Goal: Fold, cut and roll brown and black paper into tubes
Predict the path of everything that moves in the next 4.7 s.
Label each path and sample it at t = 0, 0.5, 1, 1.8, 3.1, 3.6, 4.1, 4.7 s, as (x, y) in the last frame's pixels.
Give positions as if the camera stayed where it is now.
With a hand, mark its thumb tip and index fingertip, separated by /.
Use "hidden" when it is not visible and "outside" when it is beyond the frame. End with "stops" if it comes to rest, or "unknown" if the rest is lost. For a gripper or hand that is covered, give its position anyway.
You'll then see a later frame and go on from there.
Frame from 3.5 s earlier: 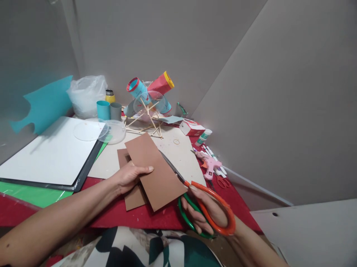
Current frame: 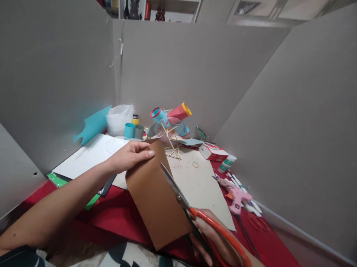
orange and green scissors: (194, 215) (196, 215) (206, 216) hidden (181, 212) stops
small brown paper piece: (157, 200) (159, 203) (163, 208) (161, 210) (142, 211) (143, 214) stops
folded brown paper sheet: (162, 156) (164, 155) (175, 156) (173, 157) (169, 159) stops
left hand: (156, 154)/(155, 160) (158, 155)/(156, 161) (161, 156)/(164, 158) (158, 165)/(161, 160) (143, 167)/(149, 160) (145, 173)/(154, 164) (145, 172)/(154, 164) (143, 165)/(144, 169)
right hand: (191, 216)/(185, 234) (197, 217)/(193, 235) (215, 221)/(202, 238) unknown

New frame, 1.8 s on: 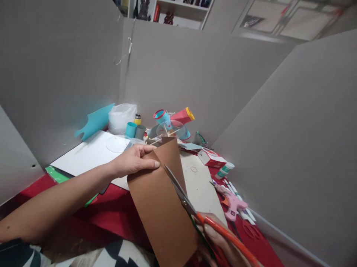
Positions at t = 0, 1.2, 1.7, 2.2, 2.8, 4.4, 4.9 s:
orange and green scissors: hidden (180, 214) (180, 214) (181, 216) (180, 214) (183, 212) (188, 213)
small brown paper piece: (163, 211) (144, 211) (146, 214) (145, 216) (144, 214) (149, 217) (149, 218)
left hand: (162, 165)/(165, 161) (147, 166)/(153, 160) (150, 172)/(158, 165) (150, 172)/(158, 165) (148, 164)/(148, 168) (156, 171)/(158, 174) (156, 172)/(157, 176)

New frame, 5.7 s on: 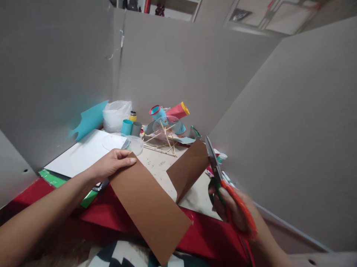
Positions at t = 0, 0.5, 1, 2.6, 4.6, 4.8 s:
orange and green scissors: (222, 187) (225, 187) (251, 178) (196, 158) (197, 162) (197, 162)
small brown paper piece: (151, 208) (149, 179) (146, 169) (151, 190) (145, 177) (149, 166)
folded brown paper sheet: (189, 168) (189, 168) (189, 168) (189, 168) (203, 146) (206, 146)
left hand: (139, 159)/(135, 166) (137, 154)/(134, 158) (136, 154)/(134, 155) (137, 172)/(140, 164) (137, 163)/(136, 164) (136, 160)/(132, 159)
right hand: (215, 186)/(212, 194) (222, 179)/(220, 183) (244, 173)/(243, 179) (192, 159)/(201, 159) (220, 134)/(229, 131) (209, 148)/(211, 145)

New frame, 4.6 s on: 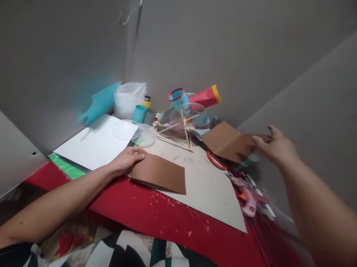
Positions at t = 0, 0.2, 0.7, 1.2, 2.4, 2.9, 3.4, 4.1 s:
small brown paper piece: (158, 173) (164, 161) (184, 178) (210, 172) (177, 171) (193, 164) (188, 169) (185, 171)
left hand: (149, 156)/(148, 156) (150, 153)/(144, 151) (164, 162)/(163, 161) (196, 187)/(192, 188) (181, 160)/(177, 169) (181, 152)/(178, 162) (182, 158)/(175, 164) (181, 158)/(178, 164)
right hand: (263, 129)/(276, 126) (245, 147)/(246, 142) (205, 162)/(202, 157) (216, 162)/(210, 158) (184, 184)/(180, 164) (196, 170)/(191, 159) (198, 171)/(192, 157) (196, 178)/(187, 164)

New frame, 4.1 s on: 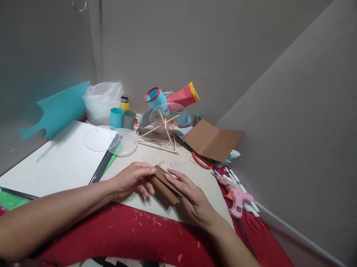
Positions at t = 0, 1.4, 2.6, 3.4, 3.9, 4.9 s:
small brown paper piece: (165, 185) (166, 171) (168, 171) (170, 171) (177, 182) (171, 174)
left hand: (159, 173)/(157, 178) (164, 175)/(161, 177) (163, 175)/(164, 180) (164, 175)/(162, 183) (156, 195)/(164, 199) (167, 181)/(163, 188)
right hand: (178, 190)/(167, 177) (179, 177)/(178, 190) (176, 180)/(178, 190) (179, 182)/(178, 190) (179, 196)/(180, 200) (175, 188)/(168, 180)

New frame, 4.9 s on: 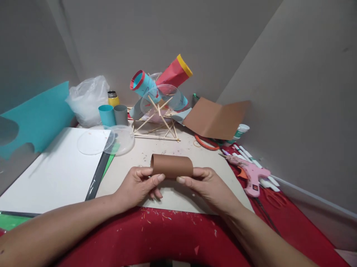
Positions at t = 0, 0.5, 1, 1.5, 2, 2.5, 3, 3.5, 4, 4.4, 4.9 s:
small brown paper piece: (172, 166) (172, 164) (172, 165) (166, 167) (170, 168) (174, 174) (169, 177) (169, 176) (166, 172) (166, 171) (168, 170)
left hand: (167, 176)/(166, 182) (164, 174)/(164, 184) (165, 179)/(165, 190) (154, 183)/(161, 182) (164, 173)/(164, 177) (166, 181)/(166, 171) (163, 179)/(168, 177) (161, 171)/(165, 174) (159, 167)/(163, 171) stops
right hand: (178, 181)/(170, 174) (181, 179)/(170, 174) (179, 180)/(174, 184) (187, 170)/(179, 163) (179, 179)/(173, 176) (181, 174)/(180, 180) (177, 177)/(181, 184) (180, 172)/(189, 188) (174, 177)/(187, 195) (178, 171)/(188, 195) (178, 173)/(192, 190)

